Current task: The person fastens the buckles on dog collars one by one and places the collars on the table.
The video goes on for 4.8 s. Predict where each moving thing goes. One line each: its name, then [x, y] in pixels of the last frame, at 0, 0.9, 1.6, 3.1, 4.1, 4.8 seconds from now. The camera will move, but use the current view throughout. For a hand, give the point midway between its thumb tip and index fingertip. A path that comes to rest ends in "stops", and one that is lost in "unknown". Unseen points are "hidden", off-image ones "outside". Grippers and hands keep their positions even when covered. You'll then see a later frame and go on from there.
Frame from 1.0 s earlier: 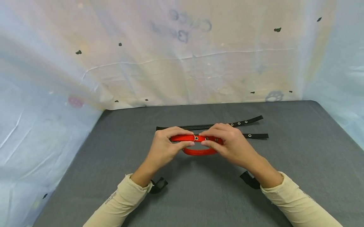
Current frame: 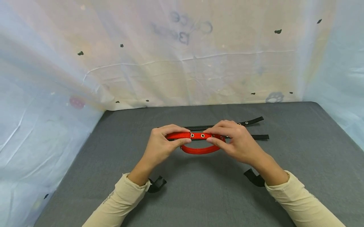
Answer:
red dog collar: [200, 151] [199, 158] [199, 156] [203, 157] [198, 156] [197, 164]
left hand: [188, 137] [190, 139] [190, 139] [193, 139] [193, 139] [196, 143]

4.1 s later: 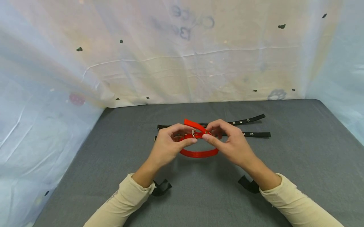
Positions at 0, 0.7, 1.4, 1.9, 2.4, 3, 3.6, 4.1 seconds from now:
red dog collar: [199, 154] [198, 162] [196, 162] [199, 159] [194, 160] [192, 163] [193, 161] [198, 163]
left hand: [194, 137] [197, 140] [195, 137] [199, 141] [197, 139] [198, 140] [197, 139] [200, 142]

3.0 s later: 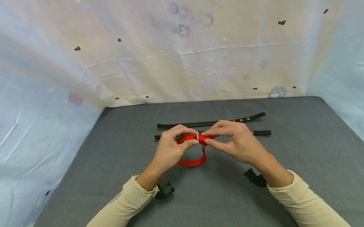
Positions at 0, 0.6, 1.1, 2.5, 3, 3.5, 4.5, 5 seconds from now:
red dog collar: [192, 163] [193, 161] [197, 162] [195, 158] [198, 160] [198, 159] [201, 155] [205, 154]
left hand: [197, 139] [197, 138] [200, 141] [187, 128] [196, 138] [192, 130] [179, 120] [192, 129]
right hand: [203, 141] [200, 139] [201, 140] [201, 134] [198, 138] [199, 136] [203, 132] [207, 126]

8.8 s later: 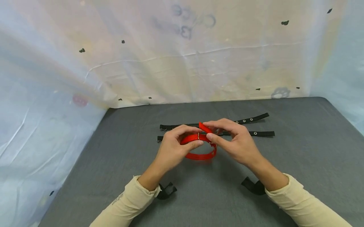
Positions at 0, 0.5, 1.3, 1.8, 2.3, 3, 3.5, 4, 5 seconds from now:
red dog collar: [199, 157] [200, 154] [198, 157] [198, 155] [198, 156] [200, 155] [203, 156] [198, 155] [178, 164]
left hand: [200, 138] [200, 140] [200, 140] [202, 139] [200, 138] [197, 132] [192, 129] [182, 125] [164, 139]
right hand: [204, 132] [205, 134] [209, 138] [207, 140] [204, 135] [204, 136] [207, 132] [207, 130] [186, 142]

